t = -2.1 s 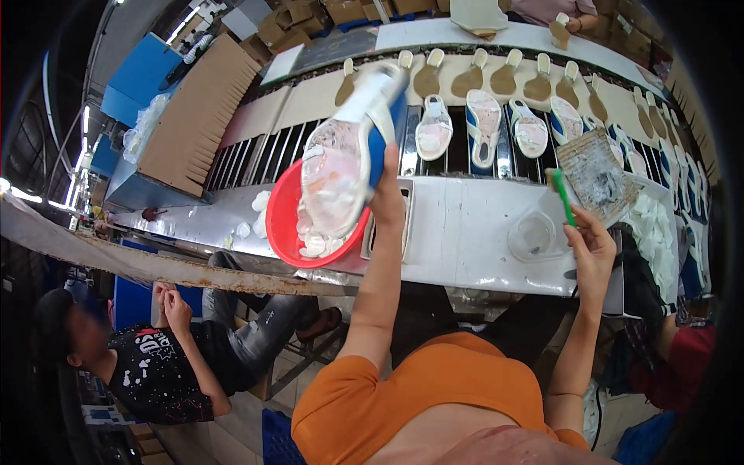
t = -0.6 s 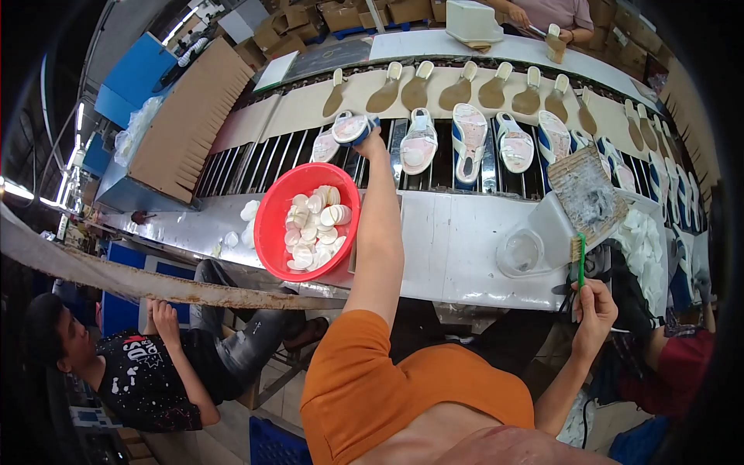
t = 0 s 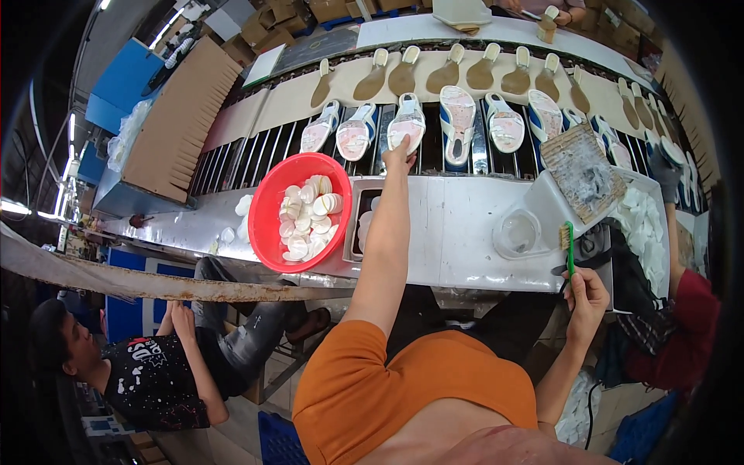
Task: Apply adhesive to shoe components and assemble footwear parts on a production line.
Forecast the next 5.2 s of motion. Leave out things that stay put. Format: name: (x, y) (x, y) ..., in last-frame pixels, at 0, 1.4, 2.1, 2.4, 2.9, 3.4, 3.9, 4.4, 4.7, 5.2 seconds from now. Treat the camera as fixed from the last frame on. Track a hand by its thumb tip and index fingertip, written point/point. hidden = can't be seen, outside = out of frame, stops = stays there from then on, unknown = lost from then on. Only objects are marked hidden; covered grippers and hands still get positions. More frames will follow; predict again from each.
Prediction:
green toothbrush: (571, 253) (582, 230) (477, 270) (535, 250) (531, 244) (446, 158) (319, 138) (313, 150) (318, 101) (526, 223)
blue and white wedge sandal: (457, 123) (461, 139) (449, 245) (425, 247) (423, 247) (385, 243) (334, 219) (346, 220) (372, 232) (409, 244)
left hand: (414, 135)/(409, 143) (471, 186)/(430, 132) (472, 254)/(441, 222) (452, 258)/(424, 227) (457, 275)/(430, 231) (440, 275)/(408, 222) (394, 248)/(388, 212) (385, 240)/(393, 215) (394, 240)/(416, 226) (402, 253)/(436, 244)
right hand: (577, 275)/(572, 272) (556, 241)/(548, 223) (473, 286)/(477, 263) (543, 268)/(547, 258) (540, 262)/(541, 255) (447, 159)/(443, 166) (328, 137)/(332, 136) (319, 146)/(321, 148) (331, 98)/(327, 107) (535, 242)/(535, 234)

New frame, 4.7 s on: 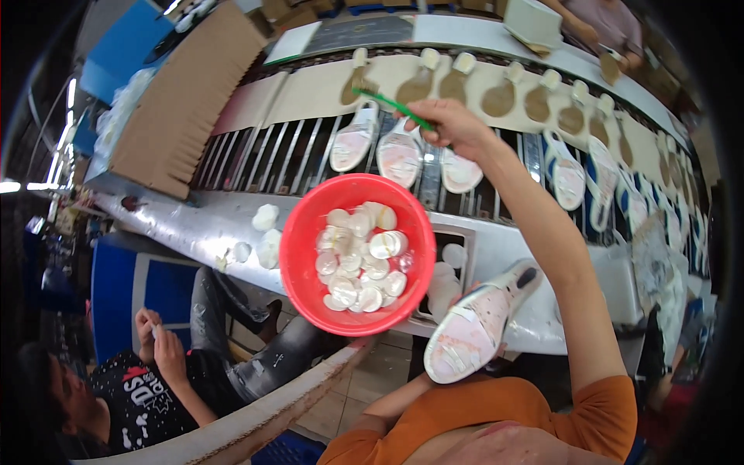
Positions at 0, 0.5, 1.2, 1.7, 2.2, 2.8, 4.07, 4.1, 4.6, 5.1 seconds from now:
green toothbrush: (395, 107) (596, 302) (460, 168) (456, 183) (512, 145) (589, 328) (554, 316) (553, 316) (556, 311) (549, 312)
blue and white wedge sandal: (479, 324) (489, 334) (493, 351) (495, 347) (500, 351) (502, 345) (513, 351) stops
left hand: (476, 311)/(484, 282) (480, 324)/(504, 306) (489, 366)/(492, 313) (492, 356)/(490, 304) (483, 356)/(501, 315) (526, 362)/(522, 319) (500, 363)/(484, 320) (502, 365)/(484, 321) (526, 374)/(494, 345) (515, 364)/(493, 327)
right hand: (416, 107)/(405, 117) (600, 323)/(600, 314) (475, 176)/(477, 175) (475, 186)/(477, 181) (520, 159)/(517, 160) (591, 340)/(594, 337) (557, 339)/(557, 335) (558, 338)/(559, 333) (563, 327)/(564, 321) (561, 328)/(561, 325)

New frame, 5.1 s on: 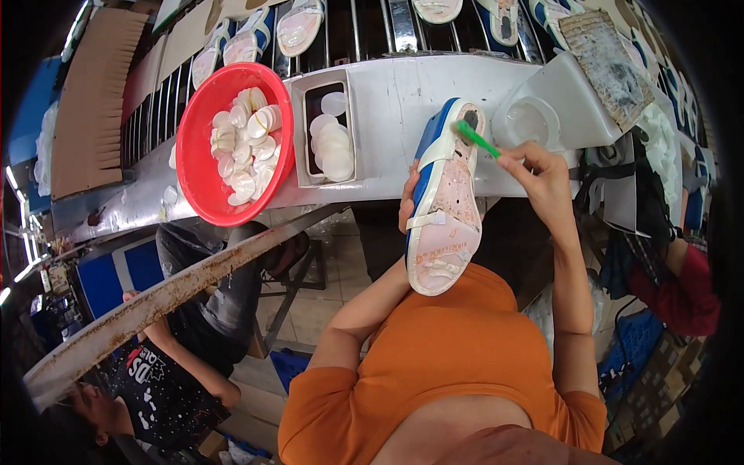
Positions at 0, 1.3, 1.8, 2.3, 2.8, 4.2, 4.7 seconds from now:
green toothbrush: (481, 142) (443, 251) (431, 260) (457, 235) (457, 227) (508, 135) (518, 143)
blue and white wedge sandal: (445, 199) (444, 192) (440, 182) (423, 156) (408, 132) (471, 177) (473, 185)
left hand: (457, 218)/(412, 175) (460, 196)/(411, 152) (461, 186)/(415, 124) (434, 186)/(432, 140) (456, 179)/(443, 150) (444, 174)/(455, 144) (450, 184)/(460, 150)
right hand: (505, 160)/(505, 158) (485, 245)/(486, 238) (477, 268)/(477, 260) (485, 252)/(487, 244) (492, 225)/(492, 219) (534, 148)/(535, 143) (539, 150)/(545, 140)

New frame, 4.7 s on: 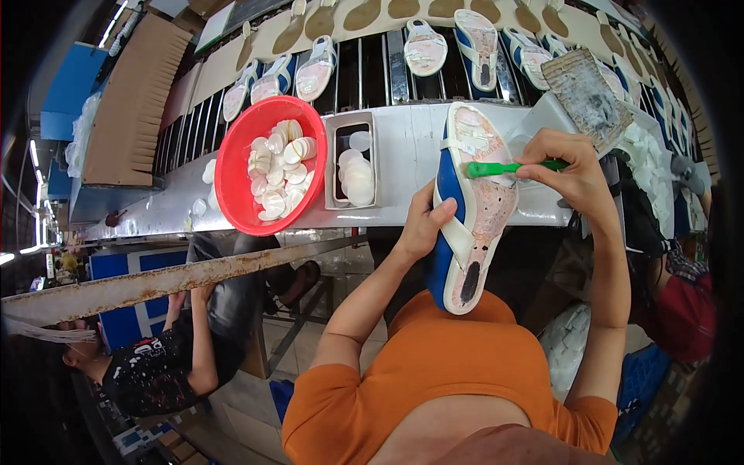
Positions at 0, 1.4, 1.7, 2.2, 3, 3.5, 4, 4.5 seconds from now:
green toothbrush: (506, 169) (483, 207) (482, 234) (482, 267) (469, 232) (483, 215) (484, 219) (487, 121)
blue and white wedge sandal: (472, 207) (451, 172) (444, 168) (392, 148) (405, 137) (417, 155) (427, 162) (457, 182)
left hand: (452, 203)/(463, 181) (419, 152)/(439, 140) (404, 139)/(437, 127) (350, 154)/(374, 118) (375, 141)/(383, 121) (394, 149)/(400, 129) (392, 162)/(415, 134) (424, 191)/(441, 160)
right hand: (522, 172)/(527, 164) (506, 228)/(516, 215) (505, 247)/(514, 233) (509, 256)/(517, 245) (502, 231)/(512, 220) (509, 215)/(519, 208) (511, 207)/(520, 198) (514, 134)/(526, 131)

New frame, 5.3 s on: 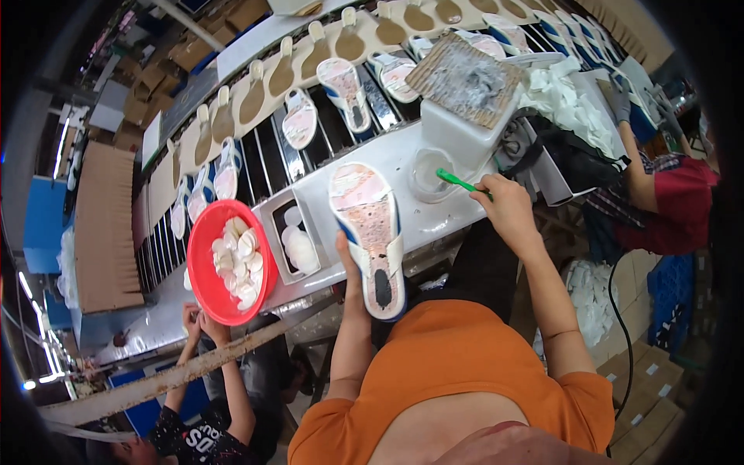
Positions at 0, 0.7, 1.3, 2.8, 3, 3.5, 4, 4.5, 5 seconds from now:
green toothbrush: (460, 183) (429, 177) (392, 168) (558, 68) (585, 63) (573, 36) (416, 126) (426, 163) (389, 187)
blue and white wedge sandal: (369, 236) (390, 239) (396, 231) (358, 215) (358, 215) (358, 215) (358, 215) (358, 215) (383, 221)
translucent white insert strip: hidden hidden hidden hidden hidden hidden (410, 193) (416, 199) (395, 249)
left hand: (335, 231)/(360, 208) (356, 236)/(386, 218) (360, 232)/(385, 209) (335, 211)/(320, 199) (335, 208)/(324, 195) (369, 191)/(354, 168) (418, 204)/(423, 215) (355, 193)/(339, 197) (349, 208)/(370, 195)
right hand: (472, 195)/(480, 190) (446, 188)/(443, 192) (418, 180)/(423, 172) (548, 86)/(554, 89) (565, 72)/(569, 75) (555, 54)/(556, 54) (414, 170)/(409, 157) (426, 200)/(428, 198) (392, 222)/(398, 214)

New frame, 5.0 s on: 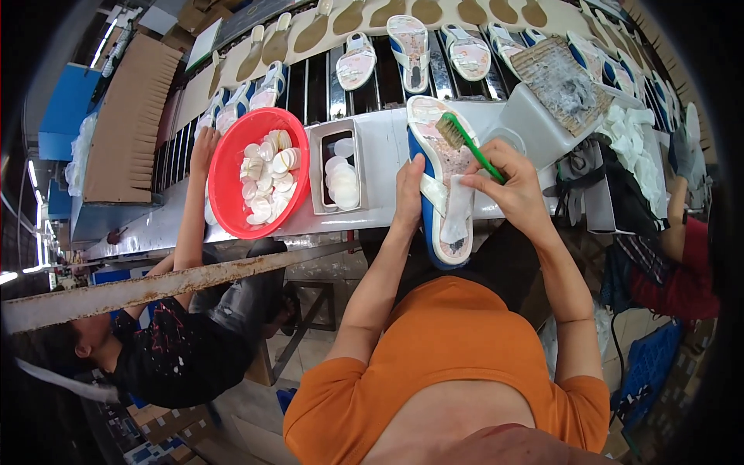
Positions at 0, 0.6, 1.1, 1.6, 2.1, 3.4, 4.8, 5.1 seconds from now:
green toothbrush: (473, 148) (465, 171) (485, 183) (452, 249) (462, 165) (539, 68) (568, 127) (563, 144)
blue and white wedge sandal: (444, 180) (426, 179) (426, 182) (422, 177) (439, 188) (341, 108) (280, 79) (280, 79)
translucent white insert strip: (458, 210) (440, 205) (449, 230) (445, 227) (453, 221) hidden hidden hidden
left hand: (415, 155)/(436, 151) (397, 158)/(420, 146) (395, 157)/(425, 154) (394, 155)/(426, 151) (408, 165)/(431, 160) (322, 106)/(317, 99) (295, 185)/(293, 196) (305, 196)/(297, 210)
right hand: (464, 183)/(472, 178) (491, 182)/(491, 168) (498, 195)/(495, 185) (467, 259)/(472, 241) (471, 199)/(478, 187) (550, 96)/(548, 89) (575, 147)/(565, 139) (567, 160)/(558, 152)

